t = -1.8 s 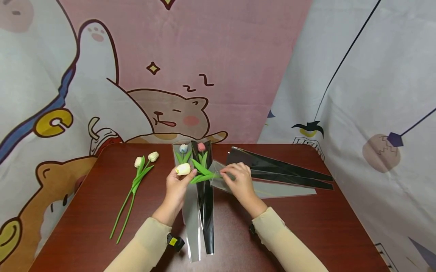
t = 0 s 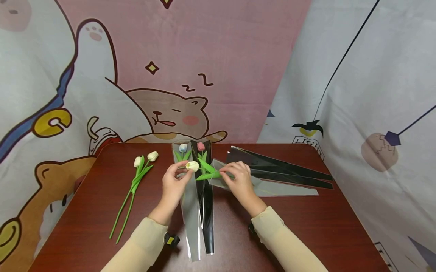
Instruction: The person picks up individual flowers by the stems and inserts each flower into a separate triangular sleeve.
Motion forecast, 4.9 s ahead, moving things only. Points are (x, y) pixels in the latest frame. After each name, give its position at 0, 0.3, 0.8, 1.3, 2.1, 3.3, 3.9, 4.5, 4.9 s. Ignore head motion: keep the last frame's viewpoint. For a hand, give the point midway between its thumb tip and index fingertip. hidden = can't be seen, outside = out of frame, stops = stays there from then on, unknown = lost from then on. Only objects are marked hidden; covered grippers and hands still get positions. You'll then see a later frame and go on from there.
white tulip with green leaves: (223, 176) (225, 178) (229, 179) (233, 181) (235, 181) (240, 182) (243, 182) (239, 181) (239, 180)
clear gray triangular sleeve: (260, 187) (259, 187) (259, 187) (259, 187) (258, 186) (255, 186) (256, 186) (251, 184) (251, 184)
left hand: (192, 167) (196, 169) (199, 170) (203, 172) (205, 175) (207, 177) (205, 178) (209, 187) (210, 182)
right hand: (221, 173) (220, 172) (220, 172) (218, 173) (217, 174) (215, 174) (215, 174) (212, 173) (211, 172)

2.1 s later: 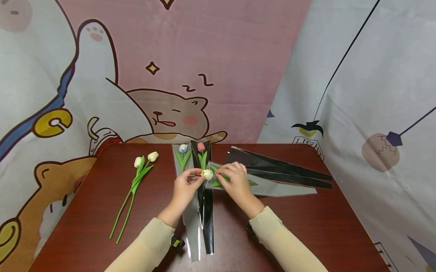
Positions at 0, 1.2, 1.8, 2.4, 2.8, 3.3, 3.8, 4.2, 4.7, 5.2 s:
white tulip with green leaves: (236, 181) (240, 182) (243, 182) (239, 181) (240, 180) (239, 180) (238, 181) (232, 176) (220, 169) (205, 166)
clear gray triangular sleeve: (258, 187) (256, 186) (256, 186) (252, 184) (251, 185) (250, 182) (243, 185) (235, 181) (226, 181) (208, 185)
left hand: (205, 175) (208, 177) (205, 179) (210, 187) (210, 183) (208, 179) (201, 173) (209, 170) (214, 173) (199, 166)
right hand: (217, 175) (215, 174) (215, 174) (212, 173) (212, 172) (220, 169) (239, 171) (237, 169) (230, 162) (216, 162)

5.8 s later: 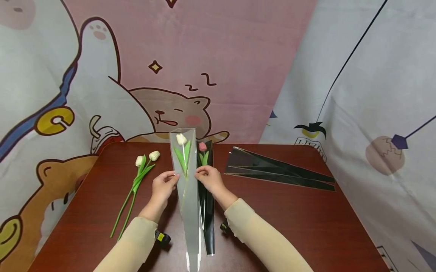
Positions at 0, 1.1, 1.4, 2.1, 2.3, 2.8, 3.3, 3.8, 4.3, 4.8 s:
white tulip with green leaves: (186, 175) (174, 176) stops
clear gray triangular sleeve: (188, 198) (178, 197) stops
black triangular sleeve: (277, 168) (277, 168) (277, 168) (277, 168) (278, 167) (277, 168) (276, 167) (276, 174) (276, 182) (275, 185)
black triangular sleeve: (280, 178) (280, 178) (280, 178) (280, 178) (282, 179) (283, 179) (281, 178) (280, 183) (283, 190) (285, 187)
left hand: (180, 174) (168, 177) (171, 174) (171, 172) (177, 174) (214, 175) (229, 174) (228, 179) (227, 183) (227, 183)
right hand: (197, 173) (186, 175) (185, 177) (236, 168) (255, 162) (255, 165) (247, 166) (246, 177) (245, 184) (243, 185)

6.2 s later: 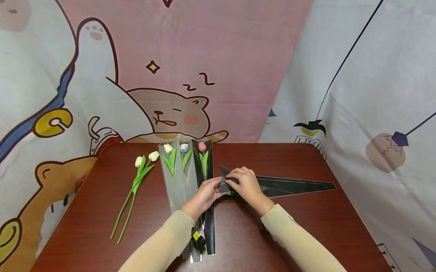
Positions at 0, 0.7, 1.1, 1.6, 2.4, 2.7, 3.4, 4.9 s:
left hand: (225, 179) (225, 180) (226, 181) (224, 179) (218, 182) (217, 182) (217, 176) (129, 198)

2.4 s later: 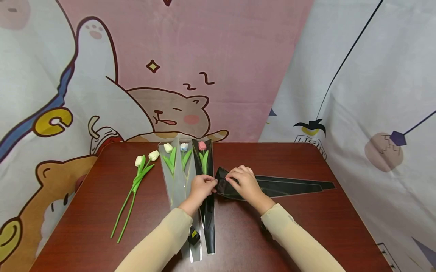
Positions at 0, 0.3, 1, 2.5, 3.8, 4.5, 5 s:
white tulip with green leaves: (134, 185) (134, 185) (134, 185) (133, 187) (142, 160) (166, 160) (173, 161)
left hand: (218, 182) (217, 181) (217, 175) (129, 197) (151, 168) (176, 165) (184, 164)
right hand: (228, 180) (229, 179) (232, 176) (236, 176) (235, 175) stops

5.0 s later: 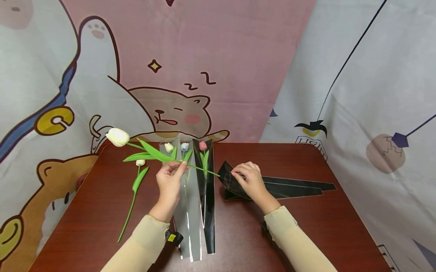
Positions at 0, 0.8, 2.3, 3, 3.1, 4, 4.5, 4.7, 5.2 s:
white tulip with green leaves: (174, 161) (188, 167) (202, 171) (204, 173) (205, 173) (207, 174) (208, 170) stops
left hand: (185, 164) (198, 170) (211, 171) (211, 173) (210, 174) (211, 174) (205, 171) (202, 171) (201, 171)
right hand: (234, 174) (230, 176) (224, 174) stops

